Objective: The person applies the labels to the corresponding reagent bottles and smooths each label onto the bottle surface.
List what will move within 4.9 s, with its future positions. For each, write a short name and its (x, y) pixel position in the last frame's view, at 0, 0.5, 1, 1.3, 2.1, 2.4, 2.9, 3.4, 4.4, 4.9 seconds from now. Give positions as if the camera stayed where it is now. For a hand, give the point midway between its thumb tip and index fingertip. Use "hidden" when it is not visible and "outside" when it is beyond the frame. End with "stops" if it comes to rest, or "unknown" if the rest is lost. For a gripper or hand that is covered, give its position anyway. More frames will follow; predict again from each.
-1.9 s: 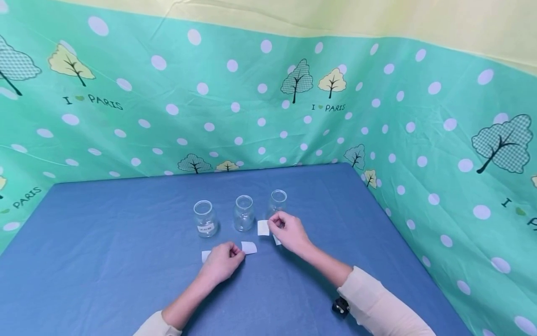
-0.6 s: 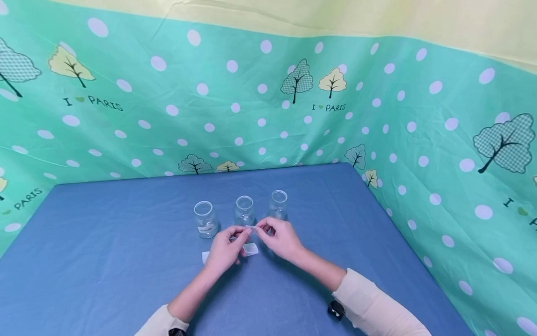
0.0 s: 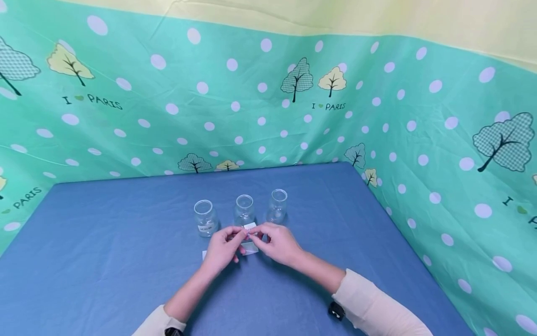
left hand: (243, 233) (242, 234) (242, 232) (240, 230) (239, 228) (238, 227) (238, 226) (233, 220) stops
right hand: (245, 238) (250, 226) (248, 225) (247, 224) (249, 223) (249, 221) stops

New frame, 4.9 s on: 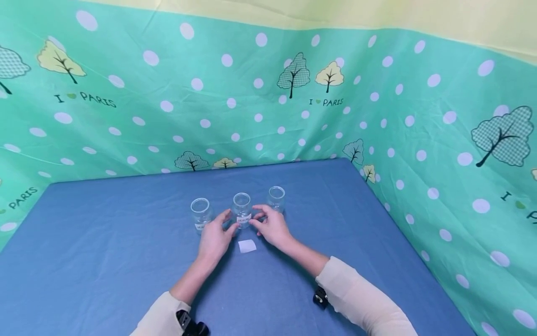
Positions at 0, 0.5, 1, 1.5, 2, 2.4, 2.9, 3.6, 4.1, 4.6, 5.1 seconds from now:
left hand: (230, 217) (228, 218) (234, 229) (254, 235) (271, 236) stops
right hand: (247, 216) (247, 214) (254, 220) (273, 222) (283, 230) (282, 234) (281, 236) (281, 235) (281, 232) stops

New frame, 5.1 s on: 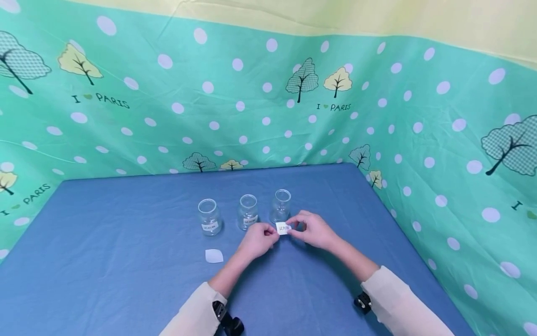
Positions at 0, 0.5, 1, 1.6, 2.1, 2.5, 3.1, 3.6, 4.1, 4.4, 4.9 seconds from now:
white handwritten label: (283, 229) (279, 231) (278, 232) (278, 230) (278, 230) (278, 229) (283, 226) (291, 218) stops
white label backing paper: hidden hidden hidden hidden hidden hidden hidden (283, 227) (285, 231) (284, 234) (283, 238)
right hand: (284, 232) (278, 236) (278, 234) (277, 233) (276, 234) (276, 233) (284, 224) (295, 217) (299, 215) (298, 216) (295, 218)

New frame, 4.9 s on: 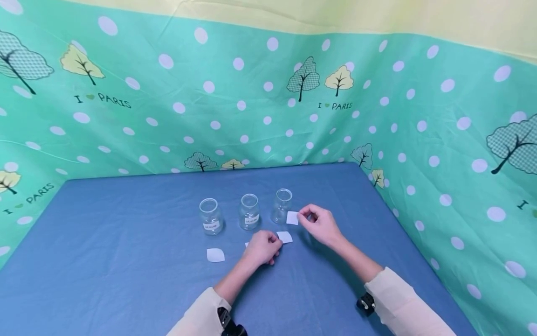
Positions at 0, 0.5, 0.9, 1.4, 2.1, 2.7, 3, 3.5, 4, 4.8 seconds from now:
white handwritten label: (293, 217) (292, 220) (291, 221) (290, 221) (284, 220) (282, 221) (283, 220) (285, 222) (286, 219) (285, 215)
left hand: (277, 248) (276, 249) (278, 250) (276, 234) (279, 225) (278, 223) (277, 223) (277, 225) (279, 222) (277, 218)
right hand: (296, 217) (294, 219) (294, 220) (292, 220) (286, 224) (281, 230) (279, 231) (287, 220) stops

